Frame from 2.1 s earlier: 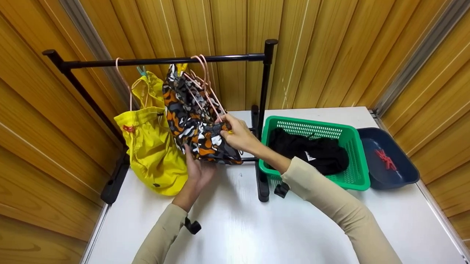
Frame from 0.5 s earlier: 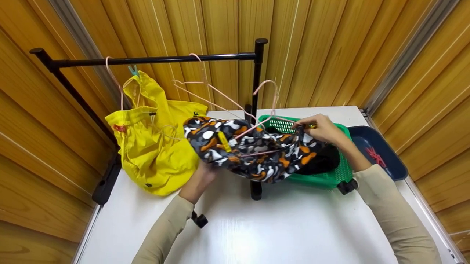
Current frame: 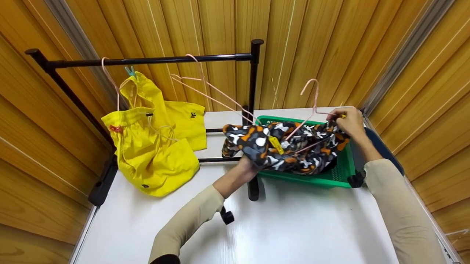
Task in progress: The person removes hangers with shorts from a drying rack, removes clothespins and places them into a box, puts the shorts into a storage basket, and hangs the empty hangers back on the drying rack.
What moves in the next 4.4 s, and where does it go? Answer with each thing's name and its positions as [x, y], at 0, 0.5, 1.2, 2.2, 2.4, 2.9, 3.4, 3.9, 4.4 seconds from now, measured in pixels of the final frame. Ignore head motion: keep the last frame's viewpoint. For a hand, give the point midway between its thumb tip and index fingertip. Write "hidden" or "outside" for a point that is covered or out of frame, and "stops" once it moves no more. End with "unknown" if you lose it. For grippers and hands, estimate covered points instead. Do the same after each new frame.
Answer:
camouflage patterned shorts: [285, 149] [294, 144] [298, 145] [304, 146] [306, 147] [297, 151] [299, 151] stops
pink wire hanger: [311, 126] [329, 124] [326, 121] [322, 119] [319, 121] [299, 130] stops
yellow clothespin: [342, 116] hidden hidden hidden hidden hidden hidden [339, 134] [339, 130]
yellow clothespin: [276, 144] [288, 136] [283, 128] [277, 119] [272, 125] [255, 134] stops
right hand: [338, 121] [356, 123] [355, 122] [354, 125] [351, 127] [330, 137] [332, 134] [343, 137] [346, 132]

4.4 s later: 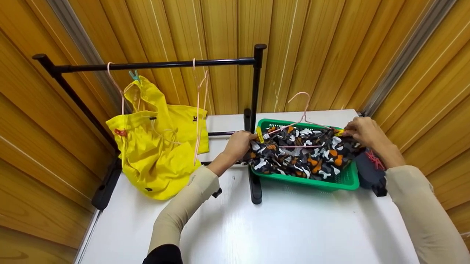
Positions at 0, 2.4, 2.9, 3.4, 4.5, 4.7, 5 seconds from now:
pink wire hanger: [303, 131] [301, 136] [302, 135] [301, 135] [309, 139] stops
yellow clothespin: [341, 133] hidden hidden [381, 167] stops
left hand: [258, 142] [255, 147] [255, 147] [255, 147] [253, 149] stops

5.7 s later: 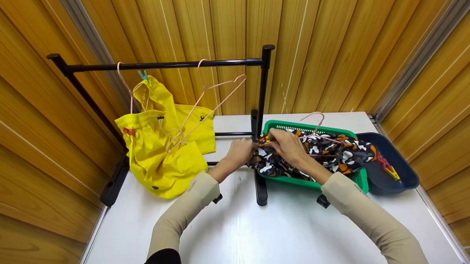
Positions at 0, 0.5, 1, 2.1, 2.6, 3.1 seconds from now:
yellow clothespin: [267, 139] [273, 137] [285, 134] [385, 145] hidden hidden
right hand: [272, 144] [276, 141] [287, 136] [388, 150] unknown

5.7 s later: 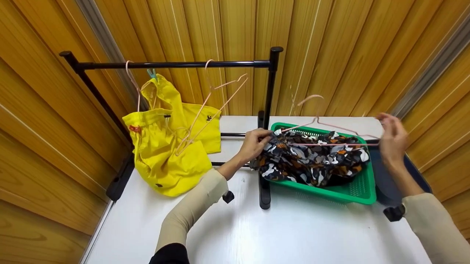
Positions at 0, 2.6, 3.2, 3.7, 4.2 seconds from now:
pink wire hanger: [321, 131] [326, 144] [286, 125] [262, 110] [233, 106]
right hand: [381, 120] [352, 158] [291, 142] [260, 120] [237, 121]

